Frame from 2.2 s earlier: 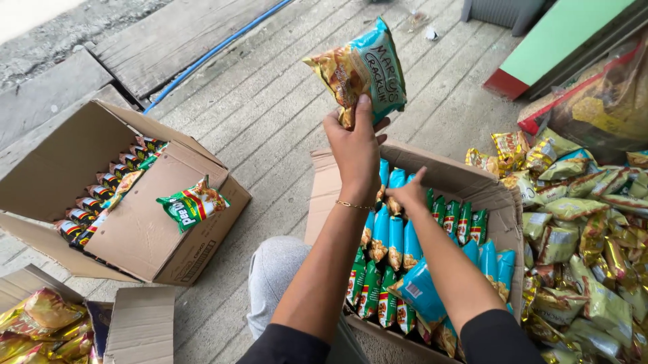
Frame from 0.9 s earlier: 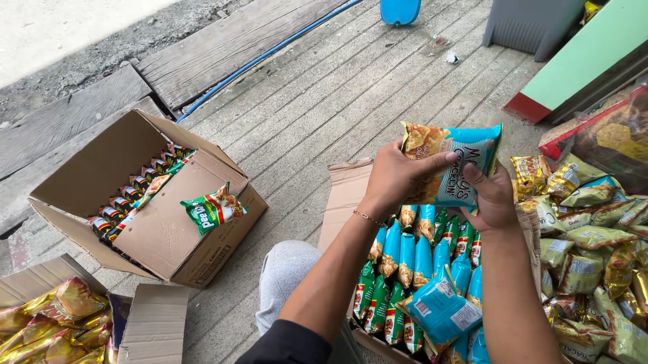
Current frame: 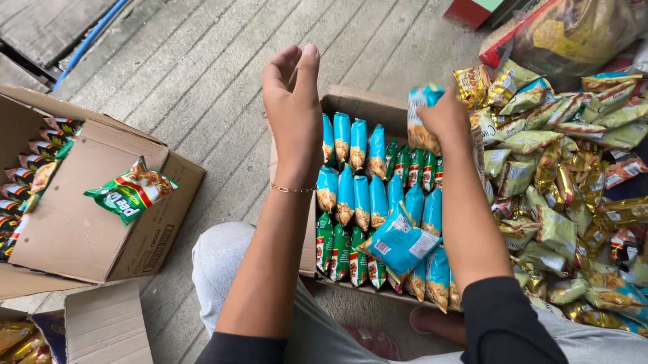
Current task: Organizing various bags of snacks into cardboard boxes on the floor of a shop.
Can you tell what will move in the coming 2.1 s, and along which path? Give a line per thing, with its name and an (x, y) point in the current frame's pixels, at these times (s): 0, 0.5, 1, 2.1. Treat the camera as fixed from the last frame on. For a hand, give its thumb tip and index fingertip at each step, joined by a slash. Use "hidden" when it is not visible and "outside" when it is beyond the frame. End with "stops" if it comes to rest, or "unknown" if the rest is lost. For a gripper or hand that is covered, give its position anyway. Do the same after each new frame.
blue Marty's Cracklin' bag: (425, 116) (389, 143) (397, 146) (397, 146)
blue Marty's Cracklin' bag: (400, 243) (400, 243) (413, 225) (412, 138)
left hand: (312, 53)/(302, 49) (325, 50)/(316, 44) (421, 122)/(402, 111) (392, 85)/(356, 59)
right hand: (424, 102)/(448, 87) (388, 143)/(401, 139) (465, 206)/(450, 207) (400, 150)/(419, 140)

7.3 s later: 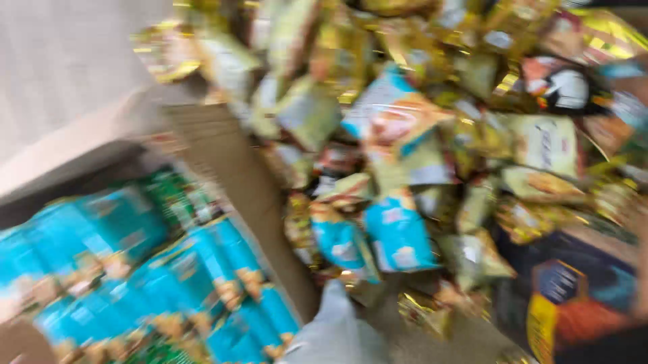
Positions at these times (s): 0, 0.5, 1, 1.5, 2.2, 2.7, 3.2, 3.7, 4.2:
blue Marty's Cracklin' bag: (400, 233) (359, 297) outside outside outside outside outside outside outside
left hand: (47, 336)/(46, 341) outside outside outside outside outside outside outside outside

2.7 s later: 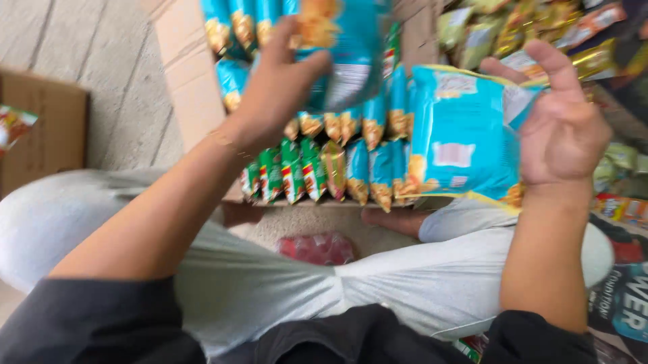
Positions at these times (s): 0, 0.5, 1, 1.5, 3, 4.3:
blue Marty's Cracklin' bag: (468, 136) (407, 93) (522, 105) (430, 165) (364, 28) (370, 33)
blue Marty's Cracklin' bag: (339, 51) (362, 92) (354, 105) (340, 159) (337, 159) (423, 140)
left hand: (324, 64)/(314, 33) (361, 114)/(351, 77) (342, 121)/(342, 64) (332, 158)/(332, 122) (331, 170)/(311, 136) (388, 168)/(399, 136)
right hand: (524, 112)/(506, 57) (404, 129)/(441, 70) (535, 134)/(509, 71) (461, 172)/(445, 127) (357, 52)/(382, 35) (478, 113)/(420, 113)

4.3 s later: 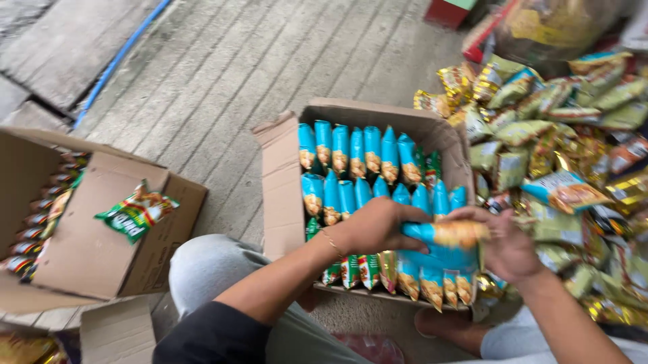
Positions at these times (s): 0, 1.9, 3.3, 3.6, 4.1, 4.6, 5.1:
blue Marty's Cracklin' bag: (446, 235) hidden (413, 154) stops
blue Marty's Cracklin' bag: hidden hidden (482, 222) (418, 226) (424, 250) (438, 141) (435, 156)
left hand: (417, 254)/(425, 230) (356, 229)/(356, 214) (397, 266)/(411, 198) (414, 266)/(420, 232) (420, 266)/(428, 255) (382, 273)/(378, 267) (371, 264)/(372, 263)

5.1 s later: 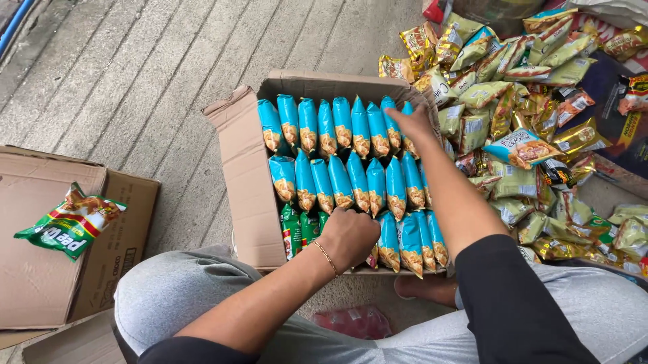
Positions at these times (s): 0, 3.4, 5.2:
blue Marty's Cracklin' bag: (409, 119) hidden (435, 150)

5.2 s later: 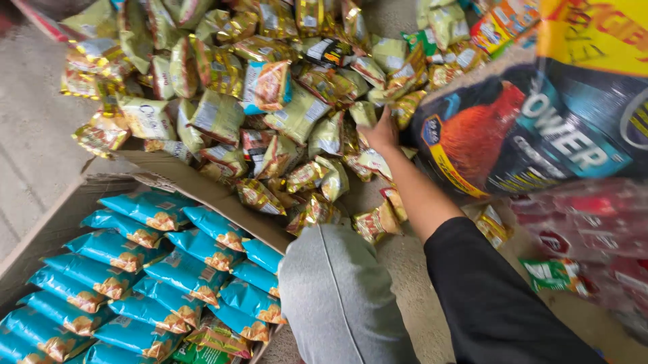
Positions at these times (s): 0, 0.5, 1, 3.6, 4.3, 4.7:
blue Marty's Cracklin' bag: (267, 86) (267, 86) (252, 189) outside outside outside
blue Marty's Cracklin' bag: hidden hidden hidden hidden outside (111, 361)
right hand: (362, 125)/(381, 105) (272, 73)/(301, 36) (274, 196)/(263, 157) unknown

